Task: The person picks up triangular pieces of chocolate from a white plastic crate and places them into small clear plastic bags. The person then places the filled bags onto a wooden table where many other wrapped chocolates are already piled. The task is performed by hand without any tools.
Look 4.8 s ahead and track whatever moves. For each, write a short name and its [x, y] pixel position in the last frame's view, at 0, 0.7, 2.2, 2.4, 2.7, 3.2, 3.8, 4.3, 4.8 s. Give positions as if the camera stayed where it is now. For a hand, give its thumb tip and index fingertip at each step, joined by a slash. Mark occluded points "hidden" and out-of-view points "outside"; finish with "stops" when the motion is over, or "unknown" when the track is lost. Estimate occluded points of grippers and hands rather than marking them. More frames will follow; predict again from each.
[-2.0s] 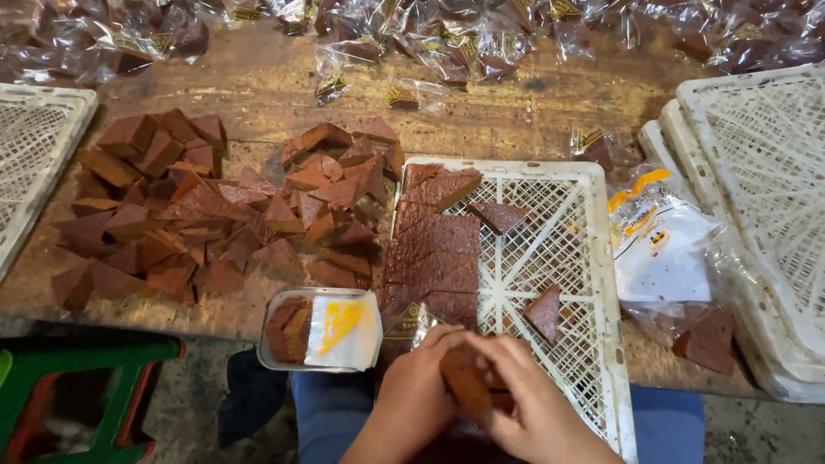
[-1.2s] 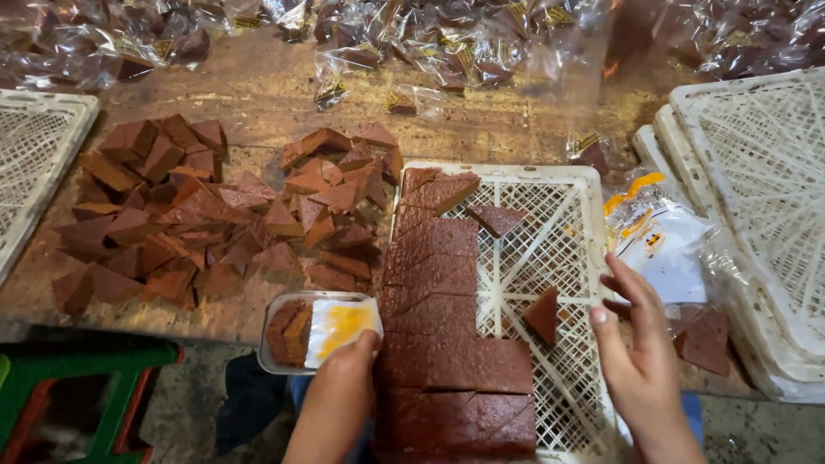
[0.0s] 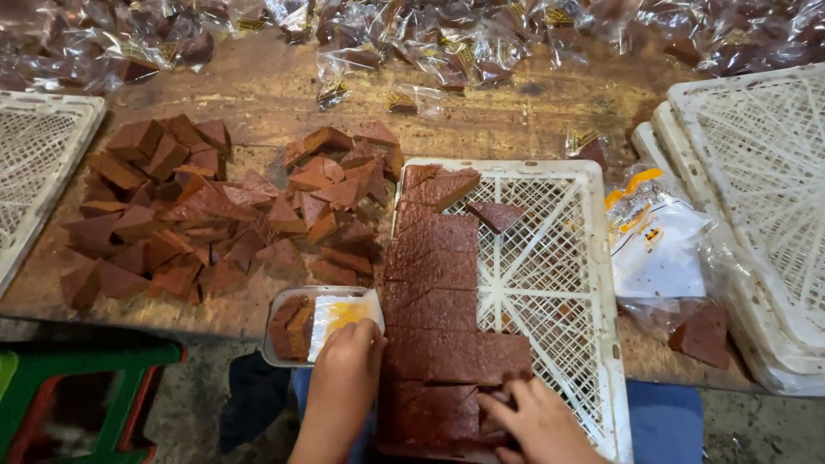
triangular chocolate piece: [498, 406] [558, 317] hidden hidden hidden hidden hidden hidden hidden
small clear plastic bag: [351, 316] [402, 310] hidden hidden hidden hidden hidden hidden hidden
triangular chocolate piece: hidden [522, 366] [472, 369] [486, 352] [511, 78] hidden hidden hidden hidden
small clear plastic bag: hidden hidden [433, 322] [494, 348] [511, 80] hidden hidden hidden hidden
triangular chocolate piece: hidden hidden hidden hidden [494, 358] [519, 343] [443, 329] hidden hidden
small clear plastic bag: hidden hidden hidden hidden [349, 316] [349, 312] [424, 310] hidden hidden
triangular chocolate piece: hidden hidden hidden hidden hidden [537, 320] [517, 343] [511, 339] [443, 358]
small clear plastic bag: hidden hidden hidden hidden hidden hidden hidden [349, 314] [397, 313]
left hand: [374, 339]/[369, 349] [405, 365]/[423, 330] [459, 374]/[470, 325] [474, 410]/[510, 380] [358, 356]/[372, 336] [369, 349]/[374, 342] [461, 364]/[471, 328] [372, 346]/[366, 353] [421, 374]/[430, 317]
right hand: [492, 439]/[476, 389] [565, 343]/[572, 324] [495, 392]/[467, 352] [525, 364]/[520, 315] [495, 359]/[483, 311] [547, 353]/[539, 306] [476, 390]/[459, 345] [516, 351]/[528, 286] [484, 393]/[456, 358]

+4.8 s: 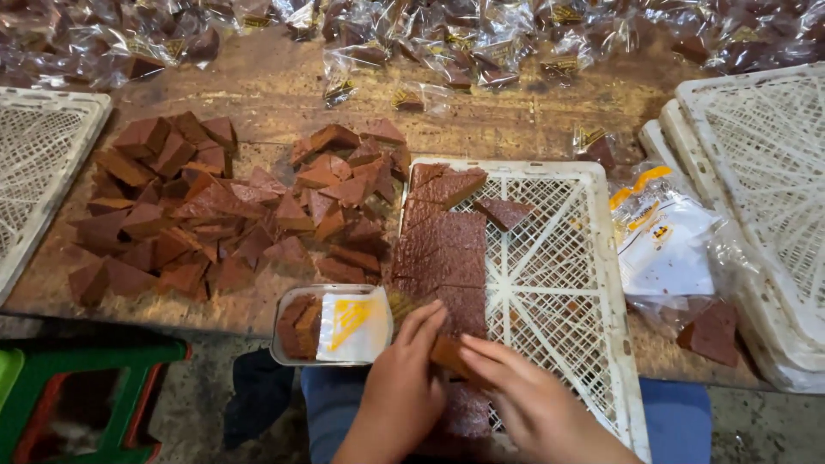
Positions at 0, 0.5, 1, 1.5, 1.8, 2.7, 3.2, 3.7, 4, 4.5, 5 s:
triangular chocolate piece: [456, 357] [512, 97] hidden hidden hidden hidden hidden hidden hidden hidden hidden
small clear plastic bag: [407, 312] [508, 103] hidden hidden hidden hidden hidden hidden hidden hidden hidden
triangular chocolate piece: [504, 213] [504, 213] [519, 222] hidden hidden hidden [553, 255] [553, 255] [553, 255] [547, 260] [461, 331]
triangular chocolate piece: [459, 187] [459, 187] [459, 187] [437, 187] [453, 200] [502, 239] [501, 250] [453, 333] [479, 321] hidden hidden
small clear plastic bag: hidden [355, 317] [361, 324] [355, 335] [361, 328] [358, 307] [416, 327] [419, 305] [469, 314] hidden hidden
small clear plastic bag: hidden hidden hidden hidden hidden hidden hidden hidden hidden [364, 310] [409, 297]
triangular chocolate piece: hidden hidden hidden hidden [441, 187] [466, 197] stops
left hand: [432, 373]/[441, 316] [384, 342]/[380, 321] [353, 353]/[359, 337] [362, 356]/[358, 345] [365, 350]/[352, 356] [377, 323]/[376, 320] [414, 367]/[437, 359] [433, 363]/[445, 315] [467, 385]/[489, 334] [394, 342]/[379, 344] [435, 358]/[451, 305]
right hand: [497, 391]/[470, 356] [546, 300]/[537, 231] [515, 219]/[514, 205] [465, 205]/[416, 163] [458, 210]/[445, 174] [504, 264]/[494, 228] [485, 254]/[504, 232] [481, 345]/[468, 324] [480, 340]/[487, 306] [540, 284]/[521, 241] [500, 355]/[465, 328]

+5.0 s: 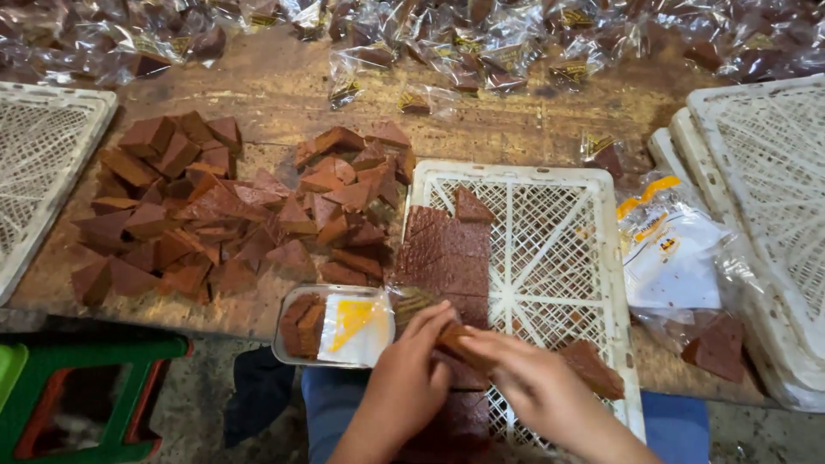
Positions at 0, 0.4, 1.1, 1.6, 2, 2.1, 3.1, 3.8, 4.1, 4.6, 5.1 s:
triangular chocolate piece: [464, 344] [535, 344] hidden hidden hidden hidden hidden hidden hidden hidden hidden
small clear plastic bag: [412, 307] [532, 347] hidden hidden hidden hidden hidden hidden hidden hidden hidden
triangular chocolate piece: [592, 367] [572, 359] [549, 348] [500, 361] hidden hidden hidden hidden hidden hidden hidden
small clear plastic bag: hidden hidden [398, 315] [497, 351] hidden hidden hidden hidden hidden hidden hidden
triangular chocolate piece: [470, 206] [470, 206] [470, 206] [470, 206] [466, 202] [470, 210] [464, 344] hidden hidden hidden hidden
small clear plastic bag: hidden hidden hidden hidden [366, 318] [363, 323] [446, 349] hidden hidden hidden hidden
triangular chocolate piece: hidden hidden hidden hidden hidden hidden hidden hidden hidden [453, 237] [299, 105]
triangular chocolate piece: hidden hidden hidden hidden hidden hidden hidden hidden [459, 263] [455, 253] [452, 243]
triangular chocolate piece: hidden hidden hidden hidden hidden hidden hidden [412, 298] [453, 321] stops
left hand: [437, 369]/[454, 316] [444, 383]/[470, 353] [419, 366]/[436, 329] [479, 406]/[506, 364] [388, 351]/[382, 354] [386, 348]/[383, 351] [473, 396]/[497, 364] [355, 343]/[353, 324] [357, 344]/[361, 331] stops
right hand: [504, 369]/[468, 342] [556, 365]/[514, 334] [554, 372]/[550, 325] [507, 356]/[476, 357] [473, 230]/[457, 211] [457, 230]/[448, 200] [469, 325]/[460, 310] [402, 316]/[398, 299] [496, 309]/[464, 283] [437, 269]/[456, 247] [427, 255]/[405, 214]

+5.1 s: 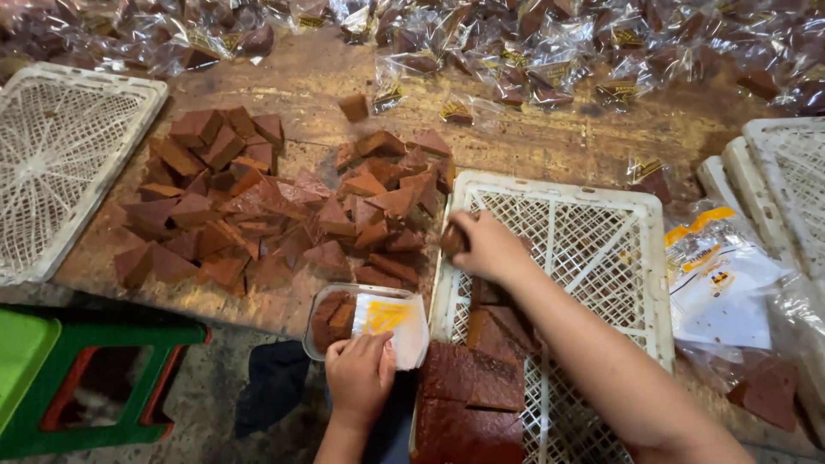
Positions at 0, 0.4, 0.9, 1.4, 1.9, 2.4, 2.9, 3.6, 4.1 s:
triangular chocolate piece: [353, 107] [343, 87] stops
triangular chocolate piece: [455, 240] [399, 153] [404, 124] stops
triangular chocolate piece: [492, 256] [490, 247] [552, 259] [574, 271] [583, 284] [480, 349] hidden hidden hidden
small clear plastic bag: hidden hidden hidden [391, 321] [409, 320] [439, 315] hidden hidden hidden
triangular chocolate piece: hidden [497, 290] [541, 278] [549, 278] stops
triangular chocolate piece: [487, 333] [487, 333] [487, 333] [487, 333] [487, 333] [487, 333] [487, 333] [490, 334] [464, 274]
left hand: [388, 348]/[392, 336] [388, 348]/[394, 336] [389, 346]/[394, 336] [390, 350]/[396, 341] [427, 352]/[412, 351] [449, 370]/[466, 314] [419, 351]/[415, 361] [429, 354]/[436, 345] [411, 366]/[416, 359]
right hand: [466, 266]/[445, 222] [454, 251]/[494, 222] [585, 253]/[564, 224] [584, 289]/[596, 278] [593, 286]/[588, 283] [496, 384]/[466, 336] [528, 305]/[519, 275] [479, 363]/[502, 294] [484, 317]/[451, 249]

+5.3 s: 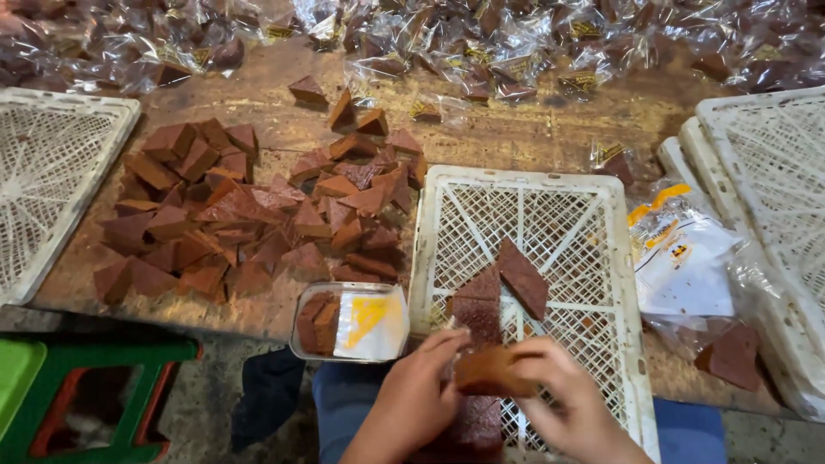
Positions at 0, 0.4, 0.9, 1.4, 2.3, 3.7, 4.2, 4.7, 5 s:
triangular chocolate piece: [492, 372] [488, 369] [507, 20] hidden hidden hidden hidden hidden hidden
small clear plastic bag: [449, 338] [449, 331] [498, 22] hidden hidden hidden hidden hidden hidden
triangular chocolate piece: [481, 286] [481, 286] [481, 286] [458, 302] hidden hidden hidden hidden hidden
triangular chocolate piece: hidden hidden hidden hidden hidden [498, 332] [424, 328] hidden hidden
small clear plastic bag: hidden hidden hidden hidden hidden [378, 311] [445, 322] hidden hidden
triangular chocolate piece: hidden hidden hidden hidden hidden [475, 364] [466, 363] [456, 363] [489, 327]
left hand: [445, 383]/[462, 331] [469, 381]/[483, 342] [396, 336]/[391, 351] [373, 354]/[397, 319] [405, 335]/[396, 337] [393, 337]/[390, 339] [453, 368]/[470, 320] [398, 339]/[394, 349] [397, 340]/[389, 344]
right hand: [525, 387]/[515, 367] [490, 385]/[474, 360] [528, 300]/[490, 266] [471, 305]/[462, 280] [444, 346]/[446, 315] [525, 350]/[502, 282] [466, 364]/[450, 333] [472, 394]/[443, 323] [498, 350]/[487, 297]

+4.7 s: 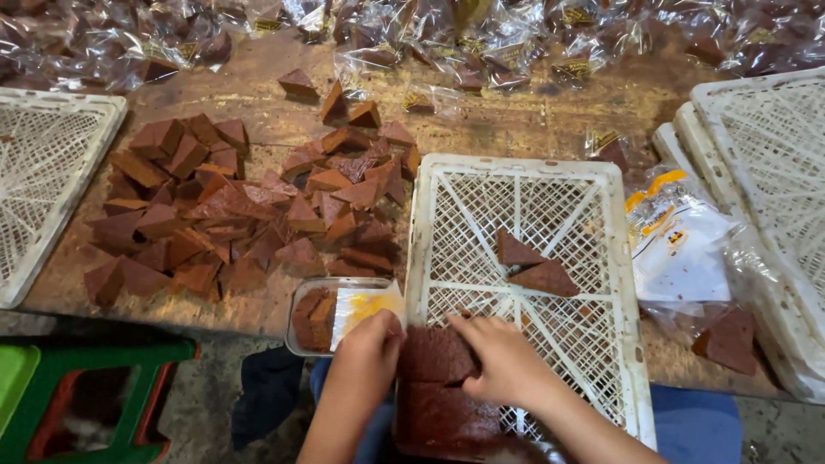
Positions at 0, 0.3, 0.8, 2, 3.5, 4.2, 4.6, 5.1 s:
triangular chocolate piece: [454, 354] [486, 317] hidden hidden hidden hidden hidden hidden
square chocolate chunk: [420, 354] [420, 354] [416, 361] [301, 167] hidden hidden hidden hidden
small clear plastic bag: [373, 307] [374, 308] [371, 305] [368, 307] [428, 312] [479, 345] [444, 333] [560, 167]
triangular chocolate piece: hidden hidden hidden hidden [469, 341] [465, 364] [463, 376] [554, 169]
left hand: [394, 332]/[391, 341] [394, 332]/[386, 337] [395, 331]/[387, 335] [360, 318]/[377, 343] [448, 359]/[456, 312] [479, 385]/[502, 336] [444, 386]/[463, 336] [408, 325]/[414, 311]
right hand: [469, 385]/[439, 314] [495, 340]/[484, 287] [414, 384]/[422, 302] [383, 231]/[379, 216] [488, 369]/[464, 336] [486, 398]/[464, 378] [485, 400]/[476, 386] [574, 313]/[581, 281]

